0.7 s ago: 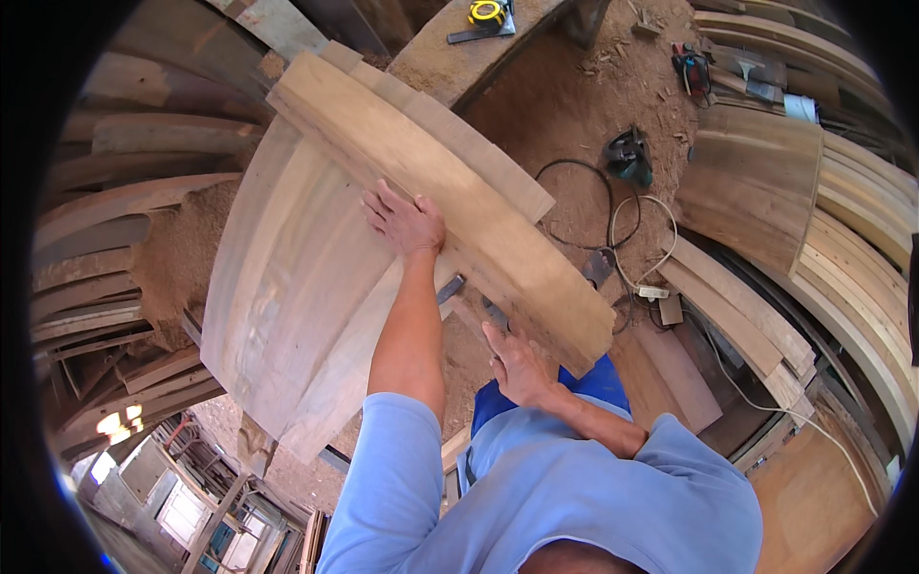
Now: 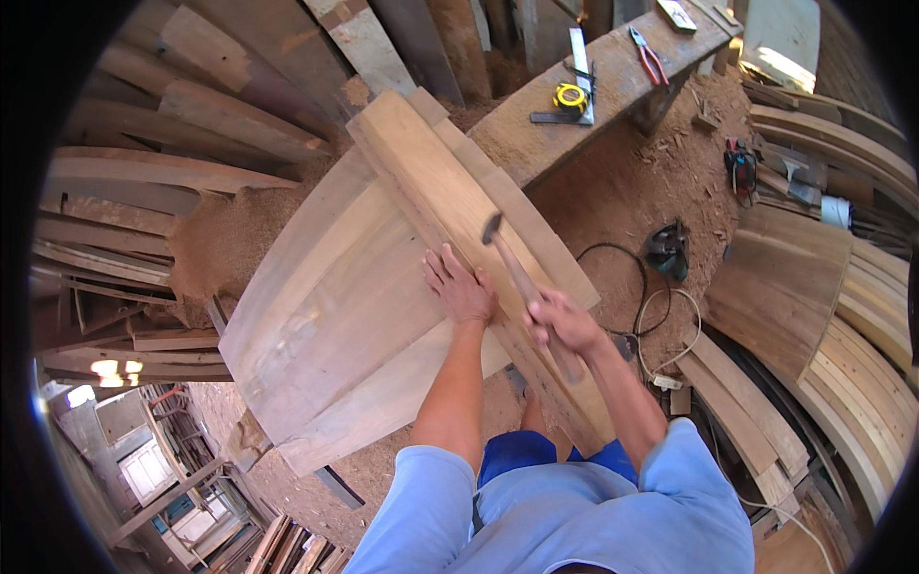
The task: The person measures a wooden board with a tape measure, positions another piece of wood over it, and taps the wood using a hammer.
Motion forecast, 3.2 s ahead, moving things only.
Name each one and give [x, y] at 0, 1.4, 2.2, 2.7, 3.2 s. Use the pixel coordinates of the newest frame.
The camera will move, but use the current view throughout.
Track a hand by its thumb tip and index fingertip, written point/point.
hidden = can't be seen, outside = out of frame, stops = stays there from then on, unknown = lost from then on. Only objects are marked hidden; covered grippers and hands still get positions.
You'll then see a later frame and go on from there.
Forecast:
wooden-handled hammer: [528, 294] [399, 181] [350, 241] stops
left hand: [478, 270]/[442, 245] [485, 275]/[448, 250] [468, 274]/[432, 250] [441, 286]/[414, 257] [439, 281]/[412, 253]
right hand: [530, 306]/[515, 294] [428, 207]/[412, 173] [532, 235]/[524, 226] [640, 278]/[643, 268] [663, 276]/[662, 269]

